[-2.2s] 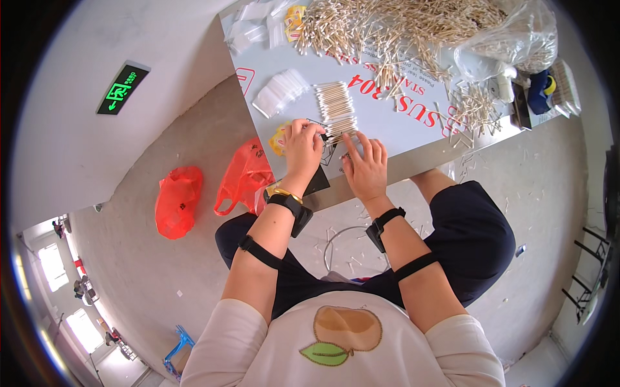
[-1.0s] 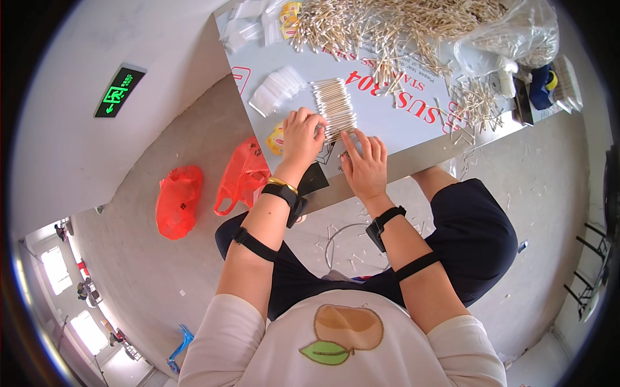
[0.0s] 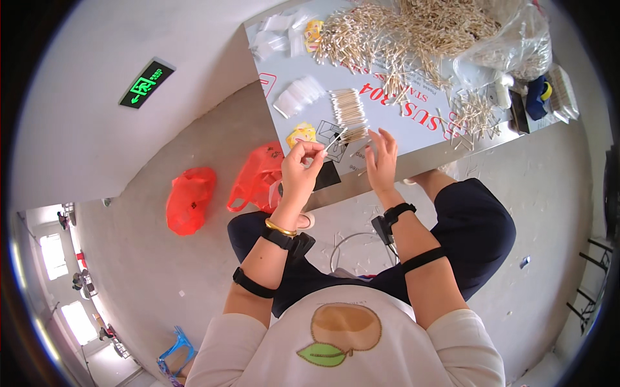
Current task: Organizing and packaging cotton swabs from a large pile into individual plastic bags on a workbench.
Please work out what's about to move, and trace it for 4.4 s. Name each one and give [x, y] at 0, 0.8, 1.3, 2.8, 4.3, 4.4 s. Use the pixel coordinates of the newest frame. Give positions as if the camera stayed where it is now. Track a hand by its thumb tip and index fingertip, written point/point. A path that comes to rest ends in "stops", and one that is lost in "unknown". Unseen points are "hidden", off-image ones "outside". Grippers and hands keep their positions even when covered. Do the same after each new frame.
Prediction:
single cotton swab: [335, 140] [357, 174] [413, 146] hidden hidden hidden
left hand: [323, 152]/[320, 150] [333, 186]/[322, 170] [344, 205]/[338, 185] [345, 171]/[344, 152] [345, 160]/[338, 139] [345, 160]/[337, 138]
right hand: [364, 149]/[366, 132] [368, 163]/[352, 168] [413, 136]/[403, 143] [361, 129]/[354, 126] [370, 130]/[370, 127] [368, 129]/[369, 126]

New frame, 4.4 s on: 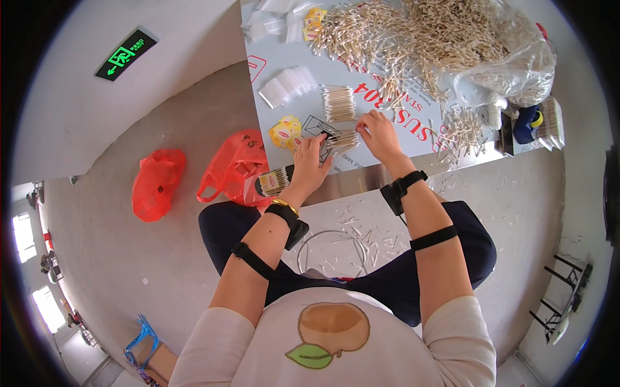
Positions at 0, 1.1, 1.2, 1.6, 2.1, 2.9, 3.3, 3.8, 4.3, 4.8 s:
left hand: [329, 158]/[324, 135] [333, 162]/[335, 137] [333, 162]/[335, 137] [332, 159]/[325, 135] [326, 158]/[325, 135] [326, 158]/[325, 135] [332, 148]/[323, 128] [350, 138]/[334, 111] [325, 150]/[330, 130] [328, 168]/[331, 152]
right hand: [358, 129]/[359, 127] [346, 122]/[346, 122] [348, 123]/[346, 123] [350, 130]/[347, 130] [343, 141]/[345, 136] [344, 137]/[345, 135] [367, 132]/[361, 123] [354, 139]/[353, 116] [359, 144]/[352, 125] [383, 147]/[383, 131]

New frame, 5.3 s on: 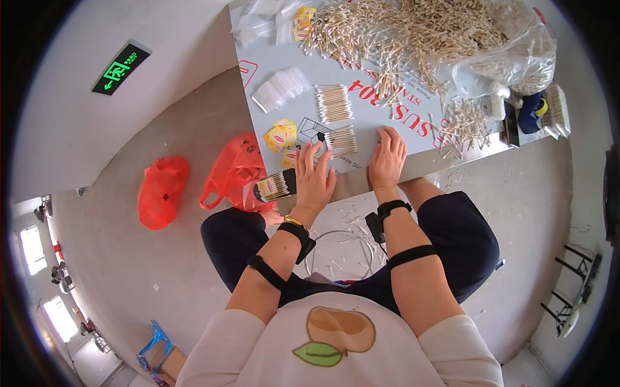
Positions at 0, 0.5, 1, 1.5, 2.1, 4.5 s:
left hand: [330, 169]/[330, 151] [334, 165]/[334, 147] [336, 164]/[335, 142] [337, 160]/[334, 138] [339, 156]/[333, 134] [322, 156]/[330, 150]

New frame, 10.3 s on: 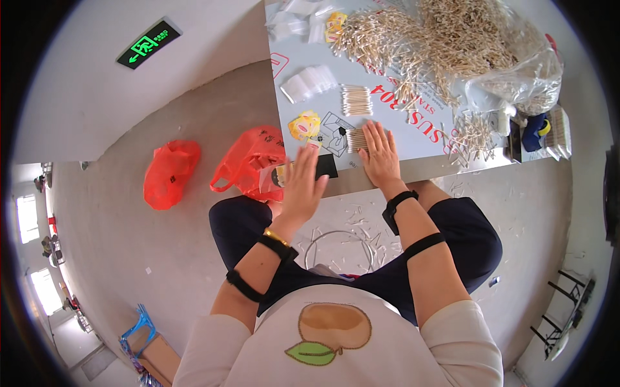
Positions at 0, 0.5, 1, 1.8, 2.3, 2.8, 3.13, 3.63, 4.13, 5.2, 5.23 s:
small batch of aligned cotton swabs: [360, 139] [358, 142] [356, 143] [331, 164] [314, 169] [305, 171] [300, 171] hidden hidden hidden hidden
clear swab bag with yellow label: [275, 177] [275, 177] [275, 177] [293, 172] stops
left hand: [325, 176]/[314, 149] [354, 164]/[353, 135] [357, 166]/[352, 134] [281, 161]/[279, 167] [278, 160]/[286, 171] [279, 159]/[283, 168] [278, 159]/[280, 169] [274, 159]/[279, 167] [266, 162]/[279, 172] [271, 163]/[283, 175] [272, 163]/[282, 175]
right hand: [360, 149]/[365, 125] [359, 150]/[363, 125] [356, 151]/[360, 124] [326, 175]/[333, 146] [308, 182]/[315, 152] [304, 184]/[307, 155] [307, 186]/[306, 154] [298, 188]/[294, 156] [310, 186]/[314, 154] [297, 190]/[305, 157] [296, 190]/[304, 157]

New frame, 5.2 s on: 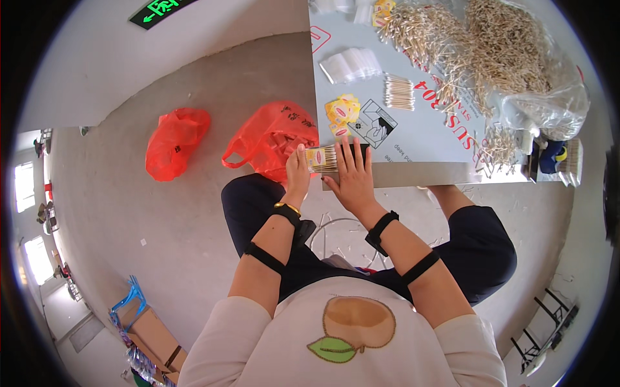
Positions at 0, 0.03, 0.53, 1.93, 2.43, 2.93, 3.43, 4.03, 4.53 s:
left hand: [299, 144]/[308, 158] [299, 143]/[307, 157] [319, 141]/[317, 134] [385, 126]/[384, 101] [385, 126]/[387, 103] stops
right hand: [324, 176]/[338, 143] [324, 176]/[338, 142] [382, 147]/[395, 123] [394, 129]/[399, 108] [395, 131]/[399, 109] [400, 129]/[403, 107] [396, 120]/[396, 103] [396, 117]/[397, 100] [398, 113]/[398, 97]

